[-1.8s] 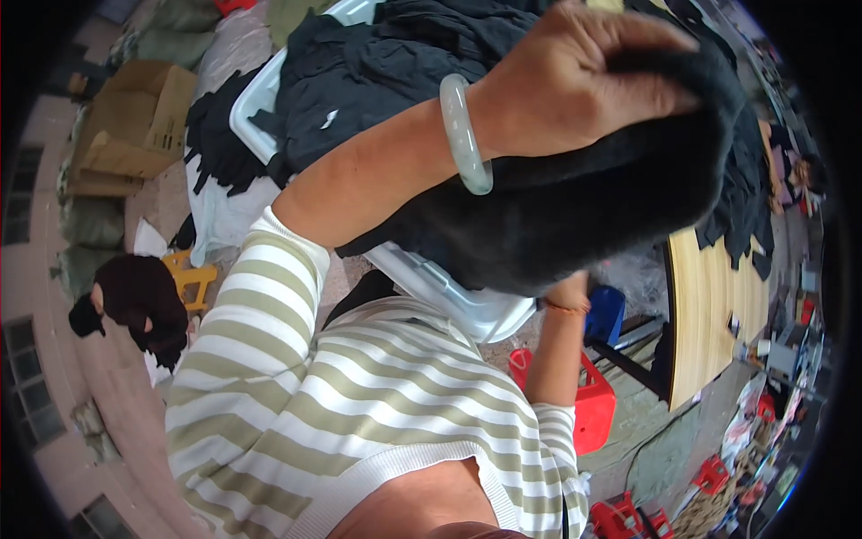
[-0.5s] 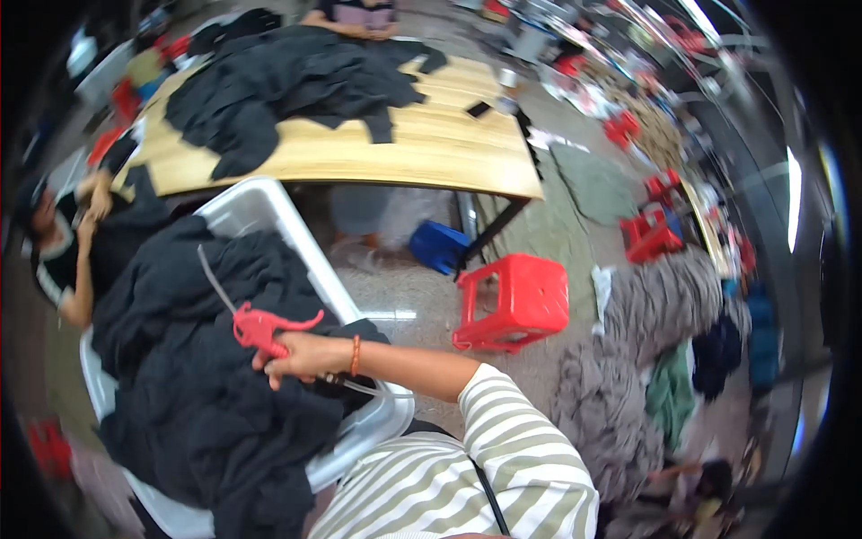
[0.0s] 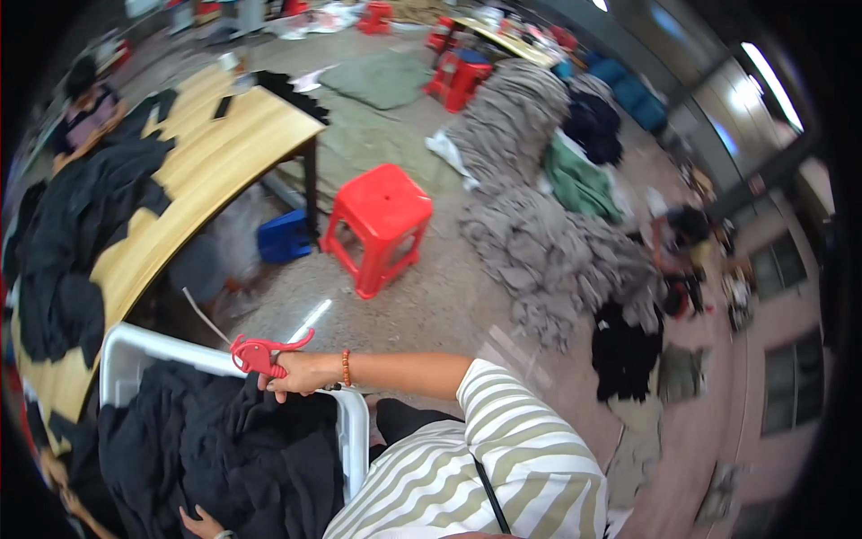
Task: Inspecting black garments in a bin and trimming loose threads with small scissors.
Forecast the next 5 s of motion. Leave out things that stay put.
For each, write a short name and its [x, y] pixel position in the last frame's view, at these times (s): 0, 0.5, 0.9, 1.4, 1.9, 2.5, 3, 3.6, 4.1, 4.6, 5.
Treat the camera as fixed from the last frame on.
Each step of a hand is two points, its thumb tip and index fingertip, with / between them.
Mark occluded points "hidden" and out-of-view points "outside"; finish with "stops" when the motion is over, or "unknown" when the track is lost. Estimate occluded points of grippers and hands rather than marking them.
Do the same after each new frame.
red air blow gun: [259, 356] [303, 353] [270, 378] [234, 446] [272, 385] [266, 399] [310, 491] [313, 488] [305, 346] [268, 512] [263, 464]
black buttoned cardigan: [182, 458] [182, 458] [164, 462] [212, 534] [215, 528] [217, 506] [245, 530] [223, 515] [187, 484] [130, 528] outside
left hand: [191, 508]/[176, 508] [161, 461]/[146, 460] [182, 483]/[167, 477] [308, 525]/[295, 532] [280, 506]/[251, 512] [241, 449]/[220, 444] [323, 529]/[292, 534] outside [202, 368]/[185, 376] unknown
right hand: [271, 388]/[266, 386] [306, 381]/[304, 380] [273, 408]/[266, 406] [262, 466]/[261, 448] [294, 388]/[287, 378] [279, 397]/[267, 388] [321, 486]/[304, 481] [317, 474]/[301, 473] [314, 353]/[296, 350] [271, 491]/[241, 519] [215, 532]/[185, 534]

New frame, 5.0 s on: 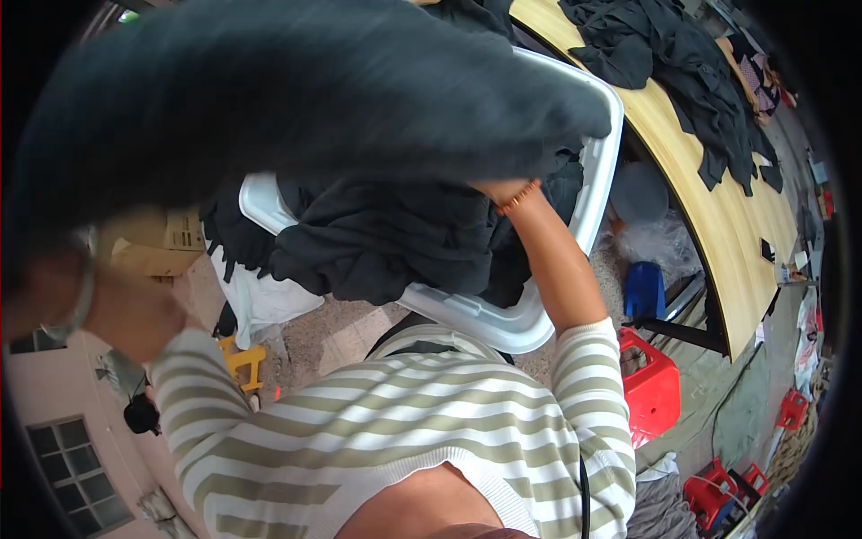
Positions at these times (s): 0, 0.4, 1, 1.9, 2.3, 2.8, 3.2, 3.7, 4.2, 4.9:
red air blow gun: [500, 240] [539, 253] [583, 270] [493, 279] [507, 225] [494, 206] [563, 147] [570, 208] [565, 237] [540, 237]
black buttoned cardigan: [323, 101] [395, 254] [440, 208] [436, 207] [433, 207] [420, 198] [436, 193] [440, 217] stops
right hand: [433, 146]/[436, 108] [503, 313]/[490, 291] [586, 284]/[582, 259] [506, 290]/[502, 270] [512, 244]/[517, 225] [493, 220]/[488, 180] [541, 162]/[543, 161] [564, 219]/[564, 212] [554, 242]/[563, 239] [540, 247]/[546, 239]

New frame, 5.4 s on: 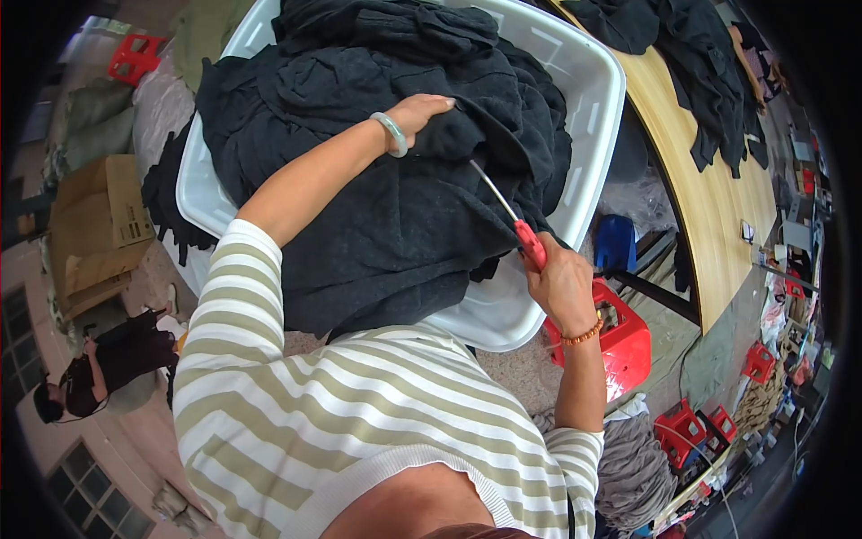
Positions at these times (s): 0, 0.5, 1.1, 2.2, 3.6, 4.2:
red air blow gun: [529, 244] [537, 287] [480, 278] hidden [459, 320] [459, 320]
black buttoned cardigan: [411, 209] [420, 207] [356, 179] [355, 192] [258, 287] [361, 239]
left hand: [451, 102]/[462, 114] [425, 113]/[434, 122] [102, 325]/[96, 289] [347, 148]/[337, 133] [414, 215]/[418, 203] [294, 332]/[290, 328]
right hand: [530, 257]/[537, 247] [530, 299]/[545, 291] [492, 276]/[494, 274] [500, 265]/[490, 245] [470, 159]/[468, 126] [486, 174]/[488, 162]

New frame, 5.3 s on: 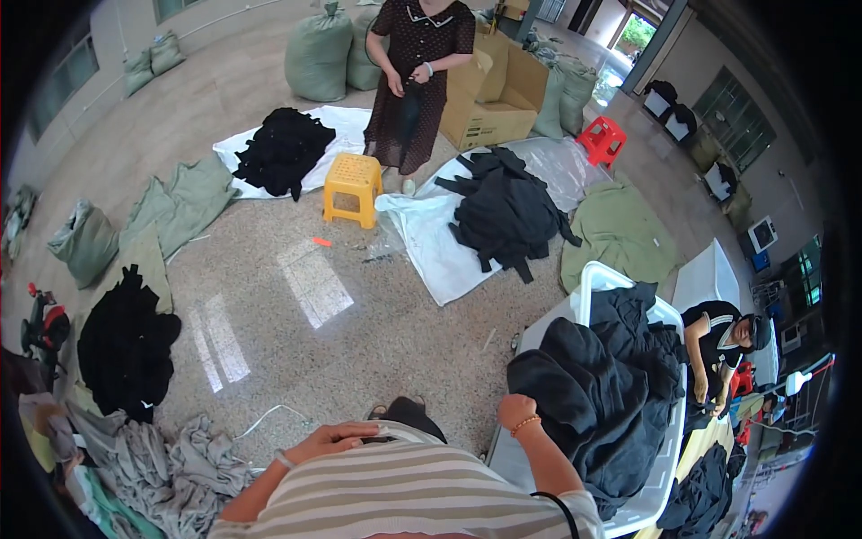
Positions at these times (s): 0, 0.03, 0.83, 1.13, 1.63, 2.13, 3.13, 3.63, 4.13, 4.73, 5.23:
black buttoned cardigan: [586, 404] [586, 404] [586, 404] [586, 404] [586, 404] [586, 404] [586, 404] [586, 404] [586, 404] [581, 434] [582, 439]
left hand: [360, 442]/[375, 432] [353, 442]/[369, 431] [409, 363]/[432, 364] [369, 314]/[377, 312] [393, 418]/[400, 417] [354, 523]/outside [289, 352]/[312, 355] [413, 387]/[421, 395] [508, 379]/[511, 382] [602, 401]/[610, 402] [586, 429]/[586, 427]
right hand: [504, 413]/[511, 412] [496, 415]/[502, 412] [415, 377]/[423, 372] [397, 388]/[404, 386] [256, 354]/[267, 351] [265, 279]/[274, 276] [336, 363]/[333, 361] [435, 409]/[427, 397] [539, 448]/[565, 450] [646, 496]/[646, 494] [682, 456]/[689, 455]

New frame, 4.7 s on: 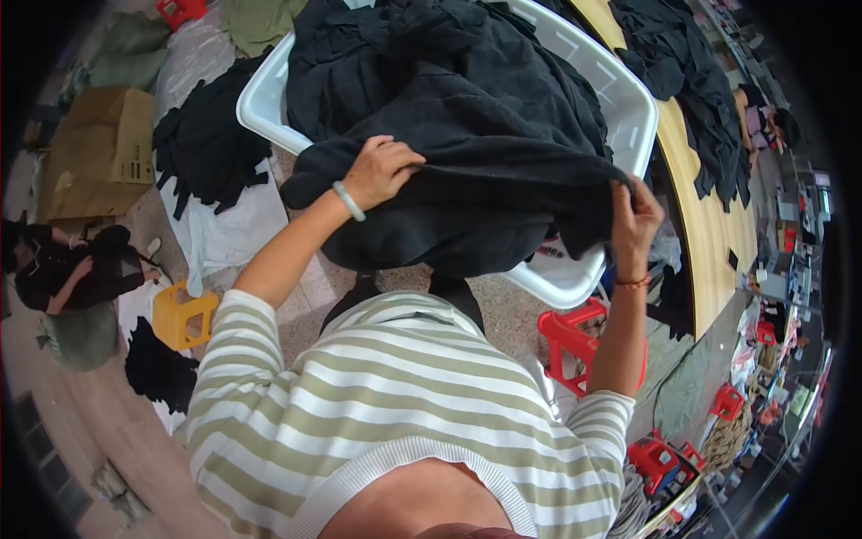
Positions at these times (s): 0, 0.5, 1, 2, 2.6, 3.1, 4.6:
red air blow gun: [548, 251] [548, 251] [538, 250] [613, 232] [634, 207] [585, 252] [528, 282]
black buttoned cardigan: [465, 175] [473, 169] [473, 164] [491, 162] [483, 150] [482, 161] [469, 141]
left hand: [409, 167]/[418, 155] [442, 210]/[440, 203] [465, 155]/[460, 145] [547, 114]/[553, 114] [558, 149]/[561, 147] [534, 149]/[546, 152] [478, 190]/[481, 179]
right hand: [613, 180]/[610, 173] [594, 59]/[601, 46] [539, 260]/[540, 250] [604, 265]/[614, 249] [629, 219]/[631, 197] [583, 271]/[588, 253] [511, 297]/[517, 298]

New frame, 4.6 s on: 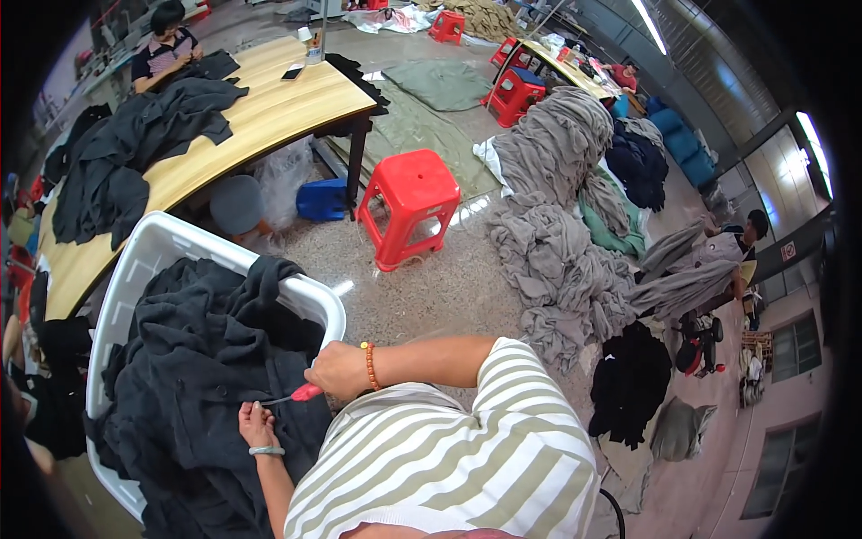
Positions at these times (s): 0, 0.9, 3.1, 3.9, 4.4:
red air blow gun: [306, 392] [316, 331] [277, 348] stops
black buttoned cardigan: [222, 391] [217, 407] [57, 357] [218, 422] [218, 409]
left hand: [256, 402]/[248, 398] [240, 463]/[240, 458] unknown
right hand: [328, 391]/[330, 381] [338, 317]/[337, 315] [95, 211]/[73, 205] [154, 324]/[142, 372] [199, 295]/[197, 292]

